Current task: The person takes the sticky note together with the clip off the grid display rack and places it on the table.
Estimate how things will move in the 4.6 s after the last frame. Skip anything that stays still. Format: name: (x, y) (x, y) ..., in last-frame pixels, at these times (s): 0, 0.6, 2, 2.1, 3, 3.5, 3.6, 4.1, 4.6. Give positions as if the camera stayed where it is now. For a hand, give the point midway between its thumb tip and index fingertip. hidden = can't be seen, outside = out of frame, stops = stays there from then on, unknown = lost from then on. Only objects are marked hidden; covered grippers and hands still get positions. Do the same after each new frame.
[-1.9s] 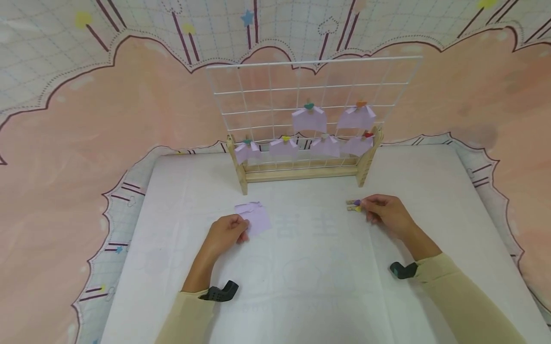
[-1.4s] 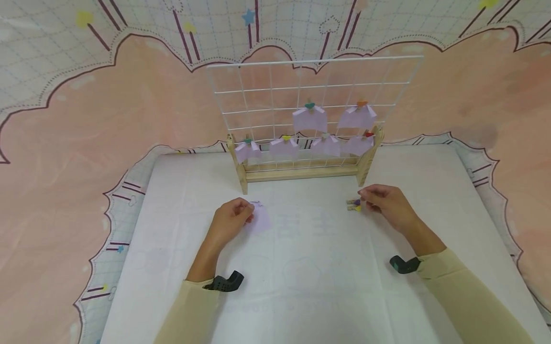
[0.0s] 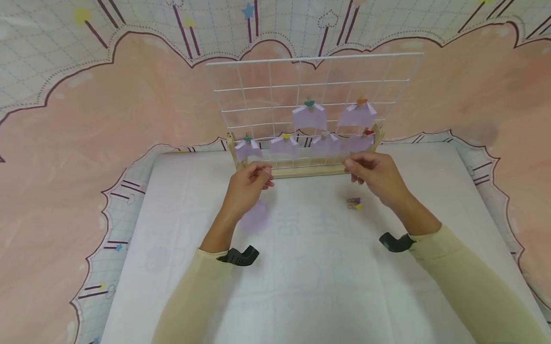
purple sticky note: (309, 118) (309, 118) (309, 118) (309, 118) (304, 113) (305, 114) (306, 115) (308, 121) (302, 128)
wooden clip with teal decoration: (309, 102) (309, 102) (309, 102) (309, 102) (311, 100) hidden hidden hidden (328, 106)
left hand: (266, 169) (272, 152) (288, 121) (290, 120) (293, 119) (292, 120) (292, 120) (287, 125) (281, 132)
right hand: (339, 163) (327, 143) (304, 95) (303, 94) (301, 98) (303, 99) (304, 98) (313, 94) (321, 101)

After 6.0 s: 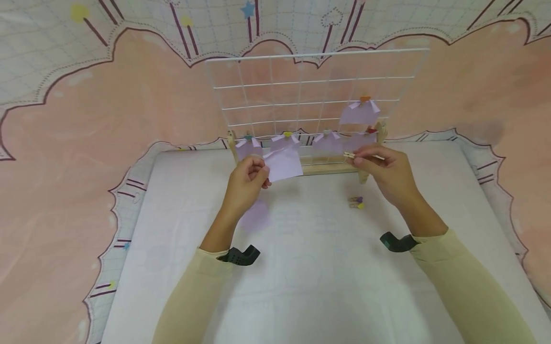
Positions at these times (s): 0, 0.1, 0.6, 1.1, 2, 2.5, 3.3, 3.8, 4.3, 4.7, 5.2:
purple sticky note: (283, 163) (282, 165) (276, 176) (270, 187) (262, 208) (260, 219) (260, 226) stops
wooden clip with teal decoration: (350, 155) (350, 159) (356, 175) (356, 191) (360, 204) (362, 208) (360, 216) (359, 213) stops
left hand: (263, 169) (261, 171) (258, 181) (251, 193) (244, 212) (242, 222) (242, 229) stops
right hand: (349, 161) (350, 163) (349, 176) (351, 190) (359, 205) (359, 212) (360, 218) (358, 214) stops

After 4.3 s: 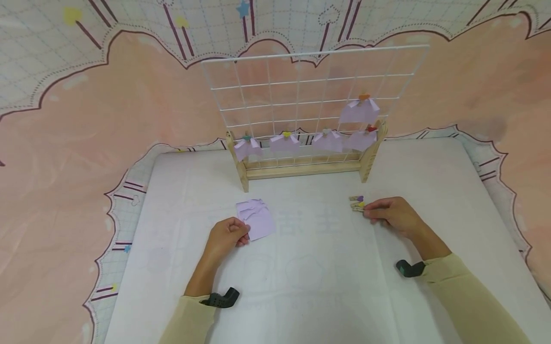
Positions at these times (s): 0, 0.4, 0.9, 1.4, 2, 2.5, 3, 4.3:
left hand: (242, 228) (242, 228) (242, 228) (242, 228) (242, 229) (243, 229) (242, 228) (273, 188)
right hand: (358, 212) (359, 213) (359, 211) (358, 211) (358, 209) (359, 207) (360, 207) (369, 167)

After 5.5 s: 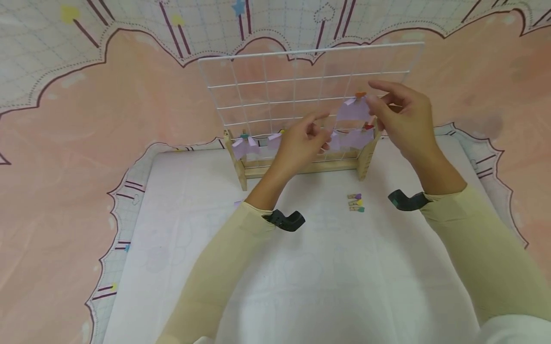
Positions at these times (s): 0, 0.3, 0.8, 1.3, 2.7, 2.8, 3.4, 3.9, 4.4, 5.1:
purple sticky note: (354, 110) (354, 110) (351, 109) (354, 112) (336, 139) (333, 142) (303, 158) (294, 162) (286, 165) (272, 178)
wooden clip with orange decoration: (360, 94) (360, 94) (362, 91) hidden (364, 115) (365, 120) (367, 150) (367, 159) (365, 168) (364, 174)
left hand: (324, 122) (330, 111) (336, 112) (338, 114) (315, 142) (312, 145) (283, 161) (275, 165) (267, 163) (254, 179)
right hand: (363, 92) (358, 87) (351, 86) (352, 88) (361, 111) (361, 117) (365, 149) (365, 157) (364, 169) (360, 176)

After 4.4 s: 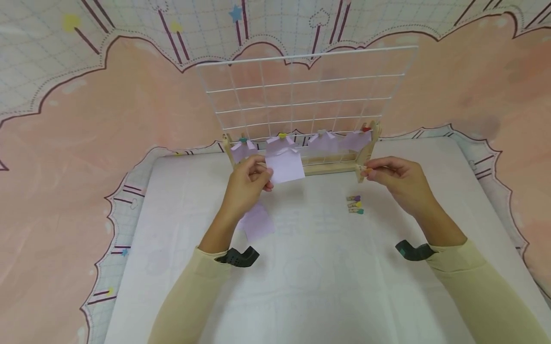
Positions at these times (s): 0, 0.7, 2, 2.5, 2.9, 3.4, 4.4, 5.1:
purple sticky note: (285, 167) (271, 180) (264, 216) (264, 224) (261, 229) stops
wooden clip with orange decoration: (363, 169) (362, 175) (360, 202) (362, 210) (359, 216) stops
left hand: (265, 166) (253, 181) (244, 209) (243, 217) (240, 222) (241, 225) (237, 223) (236, 223)
right hand: (362, 171) (358, 177) (359, 203) (360, 212) (359, 216) stops

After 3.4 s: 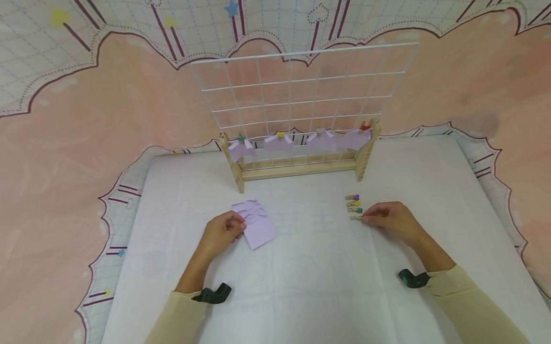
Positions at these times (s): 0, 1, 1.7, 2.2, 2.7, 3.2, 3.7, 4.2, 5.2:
left hand: (238, 225) (235, 223) (234, 222) (228, 217) (227, 199) (229, 179) (225, 160) (229, 150) (227, 146)
right hand: (357, 218) (356, 219) (356, 218) (356, 213) (346, 199) (322, 182) (296, 168) (266, 155) (231, 136)

